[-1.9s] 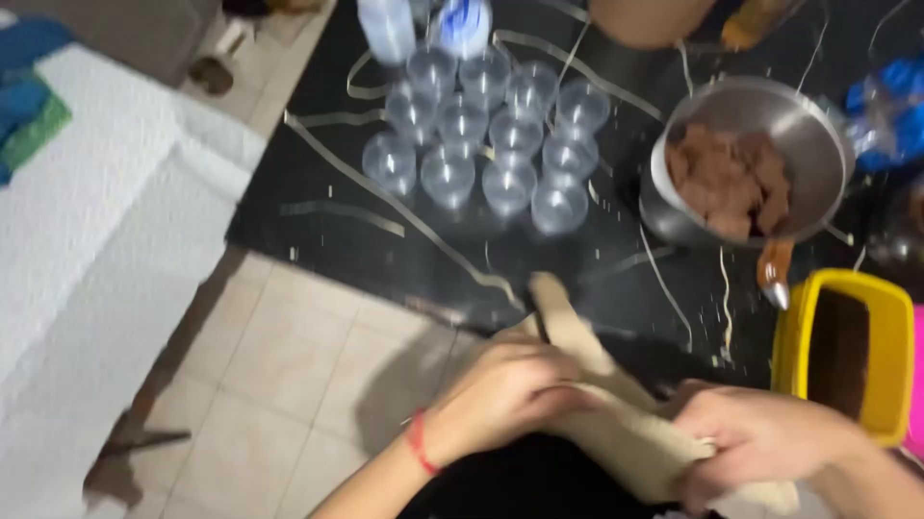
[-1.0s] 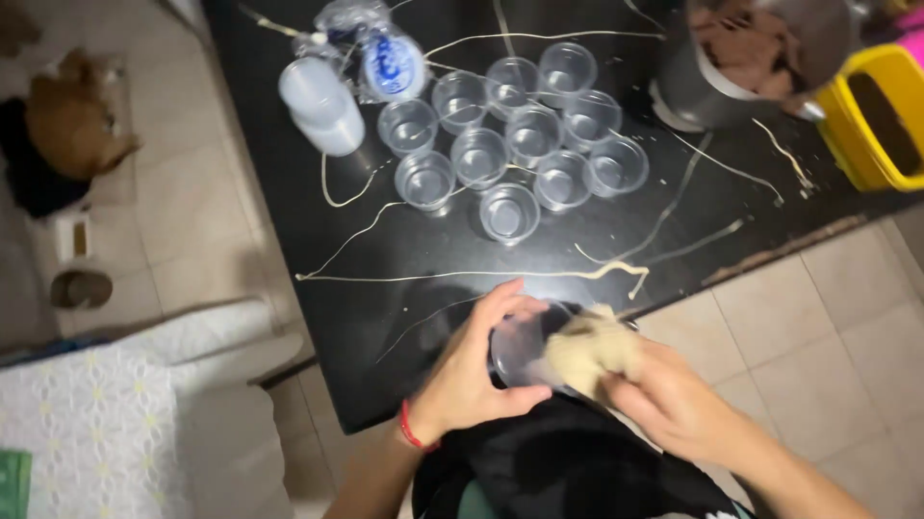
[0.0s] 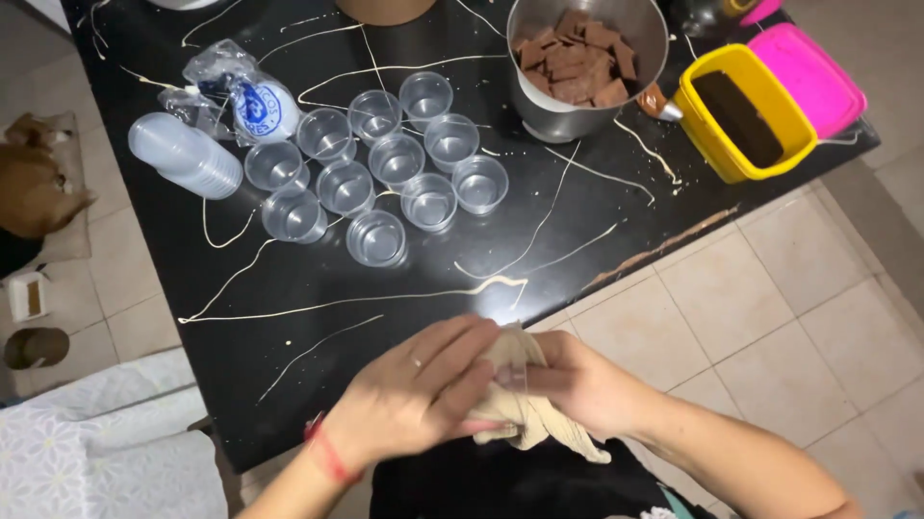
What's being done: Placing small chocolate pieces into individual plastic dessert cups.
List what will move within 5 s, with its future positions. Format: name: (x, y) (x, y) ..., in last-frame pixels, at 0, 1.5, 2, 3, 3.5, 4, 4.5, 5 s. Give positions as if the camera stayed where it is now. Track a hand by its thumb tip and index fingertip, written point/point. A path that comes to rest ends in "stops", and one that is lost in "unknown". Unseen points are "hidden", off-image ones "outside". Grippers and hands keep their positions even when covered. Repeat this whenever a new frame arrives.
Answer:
beige cloth: (523, 396) (455, 315) (506, 364) (529, 377) (548, 311) (483, 359) (508, 365) (582, 395)
clear plastic cup: (498, 386) (295, 273) stops
clear plastic cup: (479, 185) (465, 308) (488, 320) (484, 197) stops
clear plastic cup: (429, 202) (429, 202) (429, 202) (419, 183) (446, 348) (464, 377) (478, 315) (471, 296)
left hand: (502, 428)/(484, 358) (446, 274)/(462, 265) (499, 309)/(496, 282) (425, 216)/(421, 200) (440, 318)/(454, 310) (449, 331)/(479, 324) (482, 297)/(487, 277) (339, 372)/(413, 407)
right hand: (506, 380)/(485, 374) (461, 327)/(444, 312) (508, 320)/(486, 316) (559, 366)/(532, 341) (543, 309)/(526, 290) (494, 386)/(466, 367) (479, 347)/(454, 326) (593, 395)/(581, 403)

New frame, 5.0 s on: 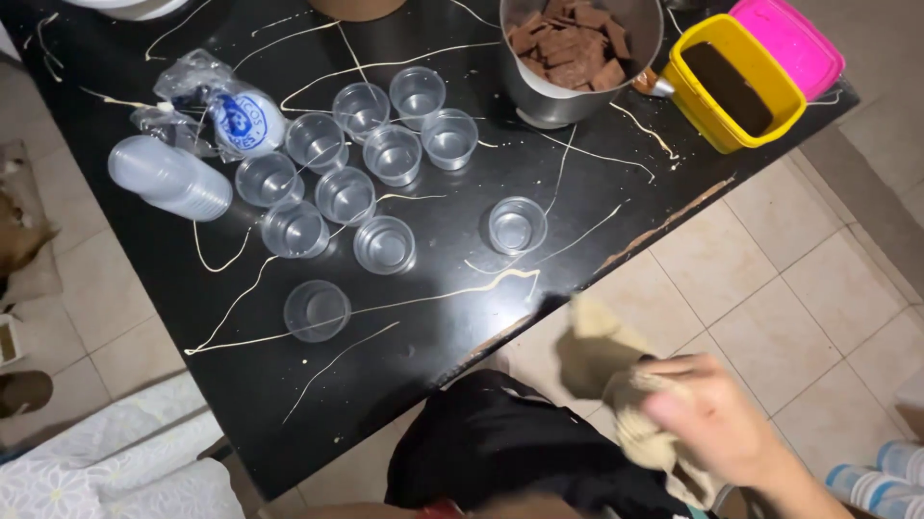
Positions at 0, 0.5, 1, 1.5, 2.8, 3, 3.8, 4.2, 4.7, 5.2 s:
beige cloth: (635, 404) (581, 317) (557, 330) (623, 378) (564, 344) (557, 389) (565, 408) (570, 401) (534, 366) (548, 369)
clear plastic cup: (508, 313) (495, 297) (476, 241) stops
clear plastic cup: (384, 245) (384, 245) (400, 280) (535, 406) (527, 331) (516, 358) (409, 274) stops
clear plastic cup: (294, 229) (294, 229) (294, 229) (294, 229) (294, 229) (294, 229) (294, 229) (301, 232) (499, 424) (519, 389)
left hand: (430, 437)/(506, 460) (468, 293)/(474, 277) (421, 306)/(402, 300) (509, 421)/(523, 350) (515, 308)/(519, 289) (518, 381)/(514, 326) (450, 312)/(384, 268) (307, 277)/(288, 248) (494, 421)/(501, 368) (500, 341)/(546, 337)
right hand: (649, 404)/(634, 411) (515, 338)/(514, 327) (525, 307)/(536, 271) (619, 381)/(603, 352) (524, 359)/(511, 340) (524, 379)/(502, 371) (582, 364)/(542, 380) (589, 378)/(561, 364) (543, 387)/(523, 362) (539, 359)/(539, 327)

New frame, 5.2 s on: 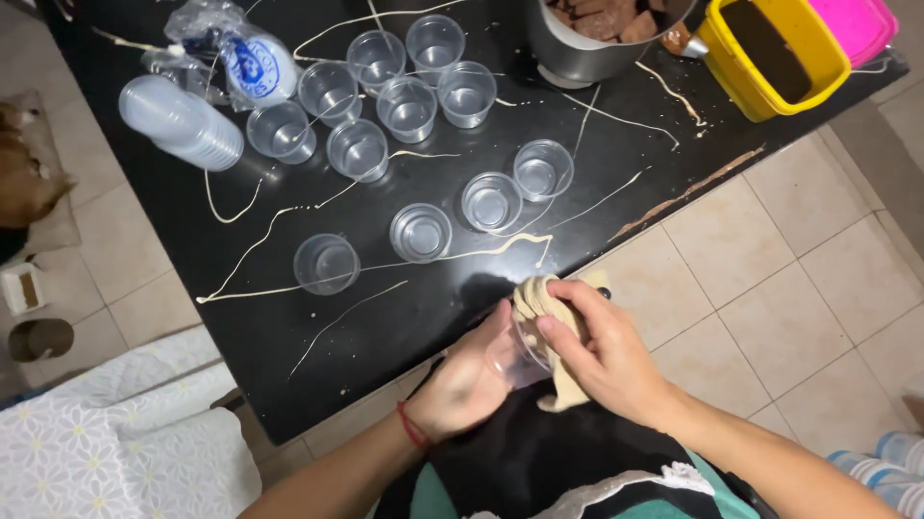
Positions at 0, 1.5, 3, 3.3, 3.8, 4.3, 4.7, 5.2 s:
beige cloth: (552, 334) (583, 344) (561, 359) (540, 366) (578, 373) (583, 398) (596, 380) (613, 374)
clear plastic cup: (520, 353) (433, 301) (289, 184) stops
clear plastic cup: (357, 150) (357, 150) (489, 375) (501, 355) (538, 313) (550, 337) (550, 322) (370, 163)
left hand: (504, 305)/(551, 304) (436, 330)/(421, 246) (501, 347)/(509, 349) (477, 312)/(512, 314) (513, 254)/(547, 274) (554, 327)/(561, 284) (539, 379)/(579, 319) (381, 201)/(351, 176)
right hand: (542, 324)/(545, 292) (588, 310)/(566, 290) (574, 329)/(547, 305) (531, 351)/(518, 362) (543, 361)/(514, 344) (554, 351)/(531, 321) (567, 343)/(539, 326) (596, 328)/(571, 319)

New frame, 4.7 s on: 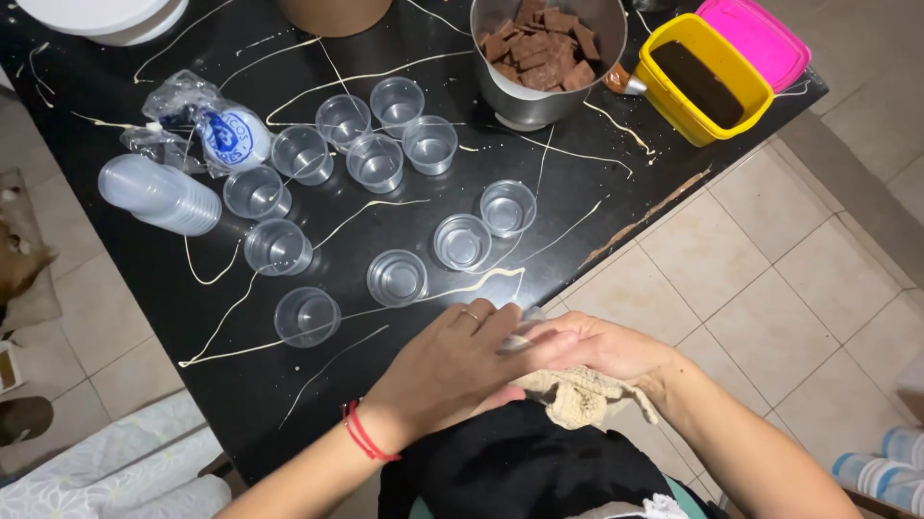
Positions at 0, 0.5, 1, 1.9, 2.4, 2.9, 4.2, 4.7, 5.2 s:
beige cloth: (580, 395) (603, 389) (606, 387) (559, 393) (572, 309) (589, 383) (657, 365) (631, 357) (567, 388)
clear plastic cup: (523, 343) (349, 211) (325, 211) stops
clear plastic cup: (374, 163) (374, 163) (368, 166) (502, 350) (518, 331) (549, 350) (364, 174) stops
clear plastic cup: (429, 144) (429, 144) (429, 144) (429, 144) (429, 144) (429, 144) (410, 142) (519, 371) (516, 342)
left hand: (520, 399)/(550, 337) (364, 244)/(333, 224) (368, 190)/(363, 177) (484, 322)/(504, 325) (508, 294)/(526, 309) (553, 387)/(564, 326) (415, 183)/(403, 161) (530, 368)/(539, 365) (508, 307)/(534, 319)
right hand: (549, 362)/(522, 348) (581, 344)/(558, 339) (623, 359)/(583, 337) (508, 355)/(496, 355) (514, 366)/(496, 342) (553, 341)/(523, 327) (629, 343)/(615, 350) (624, 319)/(607, 312) (530, 368)/(540, 368)

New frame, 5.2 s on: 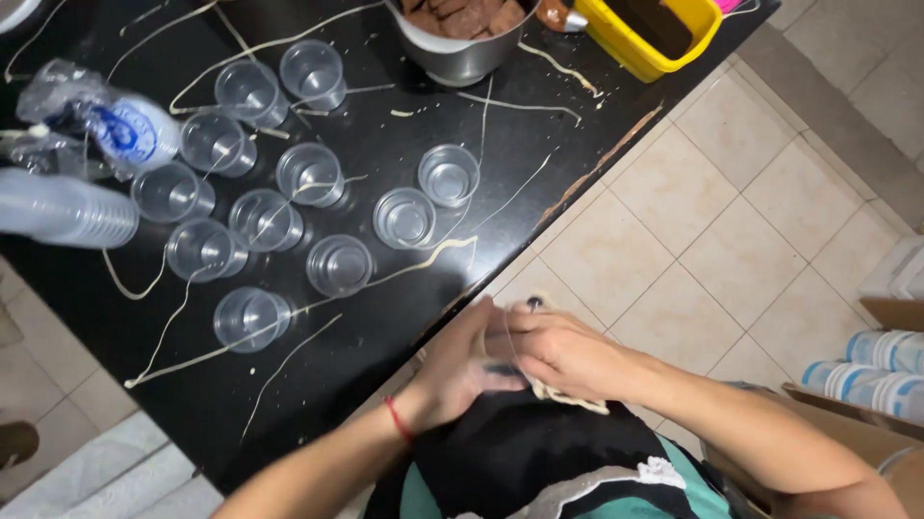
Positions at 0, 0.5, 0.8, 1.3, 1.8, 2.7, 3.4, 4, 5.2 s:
beige cloth: (556, 386) (551, 387) (600, 379) (642, 372) (602, 338) (580, 299) (572, 288) (603, 314) (662, 300)
clear plastic cup: (498, 346) (512, 340) (526, 345) (388, 159) (368, 143) stops
clear plastic cup: (312, 72) (312, 72) (312, 72) (312, 72) (312, 72) hidden (508, 301) (566, 297) (298, 59)
left hand: (486, 306)/(515, 311) (503, 310)/(513, 291) (549, 397)/(544, 317) (406, 192)/(368, 179) (395, 168)/(353, 139) (440, 258)/(458, 150) (498, 259)/(523, 264) (568, 275)/(576, 254) (321, 100)/(275, 92)
right hand: (516, 369)/(526, 368) (514, 367)/(496, 353) (562, 337)/(529, 332) (619, 304)/(591, 305) (614, 326)/(583, 295) (603, 291)/(572, 249) (527, 295)/(509, 276) (555, 333)/(538, 313) (652, 273)/(633, 259)

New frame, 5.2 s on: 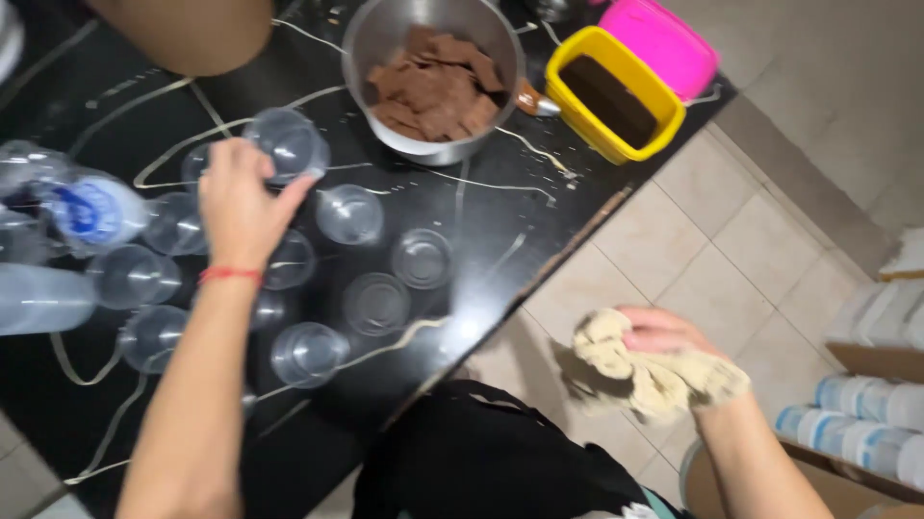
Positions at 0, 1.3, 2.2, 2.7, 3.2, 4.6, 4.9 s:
beige cloth: (650, 368) (504, 352) (585, 342) (563, 429) (571, 416) (602, 443) (606, 457)
clear plastic cup: (286, 146) (297, 182) stops
clear plastic cup: (202, 163) (433, 331) (526, 362) (508, 391) (326, 282) (245, 168) (245, 168)
clear plastic cup: (176, 225) (176, 225) (176, 225) (176, 225) (176, 225) (219, 209) (212, 221)
left hand: (308, 183)/(262, 177) (435, 363)/(466, 257) (508, 314)/(532, 313) (516, 447)/(534, 379) (359, 312)/(336, 281) (240, 233)/(179, 176) (237, 236)/(188, 181)
right hand: (639, 341)/(620, 325) (528, 363)/(507, 333) (544, 376)/(519, 350) (527, 357)/(518, 375) (549, 390)/(532, 377) (592, 420)/(569, 399) (587, 437)/(557, 428)

